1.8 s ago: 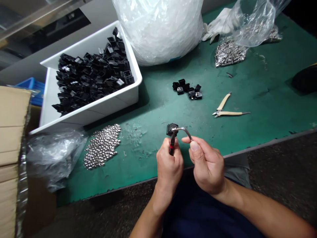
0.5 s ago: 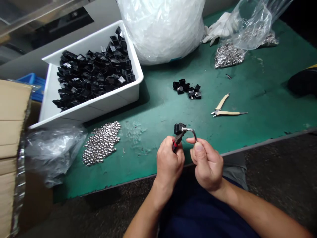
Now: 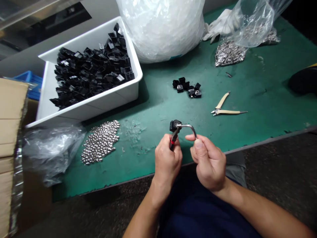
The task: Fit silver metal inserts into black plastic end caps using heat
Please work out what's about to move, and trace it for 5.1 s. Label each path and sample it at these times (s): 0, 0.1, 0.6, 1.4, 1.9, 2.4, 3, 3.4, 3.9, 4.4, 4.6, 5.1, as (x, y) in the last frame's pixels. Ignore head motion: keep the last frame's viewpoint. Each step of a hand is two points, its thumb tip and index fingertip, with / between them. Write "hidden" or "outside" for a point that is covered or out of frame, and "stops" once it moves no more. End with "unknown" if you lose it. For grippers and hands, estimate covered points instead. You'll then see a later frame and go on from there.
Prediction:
red and black pliers: (173, 140) (173, 139) (169, 137) (174, 137) (177, 138) (179, 138) (183, 138) (186, 138) (186, 143) (183, 144) (183, 143) (178, 130)
metal hex key: (199, 132) (199, 132) (194, 128) (200, 126) (209, 125) (212, 123) (216, 123) (217, 124) (218, 131) (217, 130) (217, 130) (217, 126)
black plastic end cap: (174, 126) (174, 123) (171, 122) (179, 123) (185, 126) (189, 126) (193, 129) (196, 131) (197, 138) (193, 136) (193, 135) (187, 122)
silver metal insert: (179, 126) (179, 124) (175, 122) (183, 122) hidden hidden hidden hidden (196, 136) (202, 134) (203, 131) (204, 125)
left hand: (175, 139)/(176, 146) (175, 138)/(175, 145) (173, 135)/(173, 143) (176, 139)/(176, 144) (178, 141)/(176, 146) (179, 140)/(177, 146) (182, 142)/(179, 143) (185, 142)/(180, 141) (185, 146)/(179, 143) (181, 145)/(178, 146) (180, 144)/(177, 146) (178, 134)/(175, 137)

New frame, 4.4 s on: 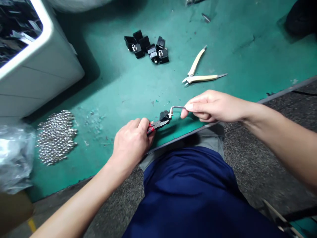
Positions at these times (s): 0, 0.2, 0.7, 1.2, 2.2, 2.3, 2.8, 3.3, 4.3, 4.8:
red and black pliers: (153, 128) (152, 127) (140, 114) outside (132, 124) (133, 123) (136, 121) (136, 121) (136, 121) (136, 124)
metal hex key: (184, 107) (182, 107) (183, 100) (178, 104) (163, 108) (165, 108) (167, 106) (168, 106) stops
black plastic end cap: (164, 116) (163, 115) (150, 102) hidden hidden hidden hidden hidden hidden hidden
silver metal insert: (170, 114) (171, 111) (171, 102) (168, 104) (149, 114) stops
left hand: (150, 130)/(147, 131) (148, 129)/(146, 131) (140, 119)/(138, 123) outside (125, 133)/(124, 126) (125, 131)/(124, 125) (126, 129)/(125, 127) (127, 128)/(123, 128) (124, 126)/(124, 127) (125, 131)/(125, 132)
right hand: (186, 109)/(184, 119) (186, 109)/(183, 119) (187, 101)/(182, 112) (184, 101)/(182, 115) (170, 113)/(165, 111) (170, 112)/(166, 110) stops

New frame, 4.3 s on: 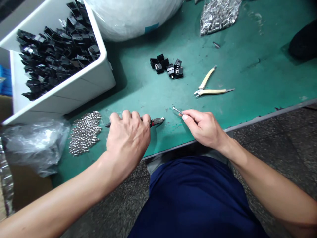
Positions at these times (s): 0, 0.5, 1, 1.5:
red and black pliers: (152, 123) (151, 126) (148, 130) (151, 137)
metal hex key: (181, 113) (180, 114) (176, 104) (171, 105)
silver metal insert: (162, 119) (162, 120) (161, 120) (171, 124)
left hand: (143, 126)/(142, 127) (143, 131)/(141, 132) (146, 134)/(144, 136) (149, 142)/(147, 143)
right hand: (185, 117)/(179, 116) (184, 118)/(179, 117) (182, 109)/(178, 109) (173, 125)/(166, 118)

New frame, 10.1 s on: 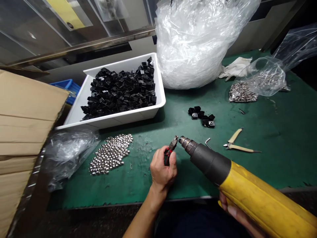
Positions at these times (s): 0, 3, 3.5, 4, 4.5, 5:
red and black pliers: (169, 151) (164, 147) (169, 154) (176, 197) (180, 201) (182, 203)
silver metal insert: (176, 138) (168, 134) (176, 138) (179, 180) (183, 182) (184, 184)
cream-handled cutters: (235, 143) (235, 143) (235, 143) (235, 143) (228, 161) (185, 184)
yellow and black heat gun: hidden hidden outside outside (286, 151) (243, 165)
left hand: (173, 155)/(170, 148) (169, 149)/(166, 143) (175, 158)/(170, 151) (175, 202)/(184, 213) (180, 206)/(187, 209) (181, 206)/(185, 202)

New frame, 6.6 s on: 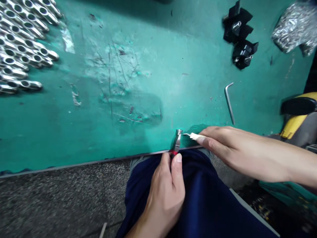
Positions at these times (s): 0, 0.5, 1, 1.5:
left hand: (177, 158)/(175, 149) (178, 157)/(178, 150) (178, 158)/(177, 150) (177, 156)/(181, 155)
right hand: (199, 139)/(206, 152) (199, 144)/(194, 127) (199, 144)/(197, 128) (203, 142)/(194, 125)

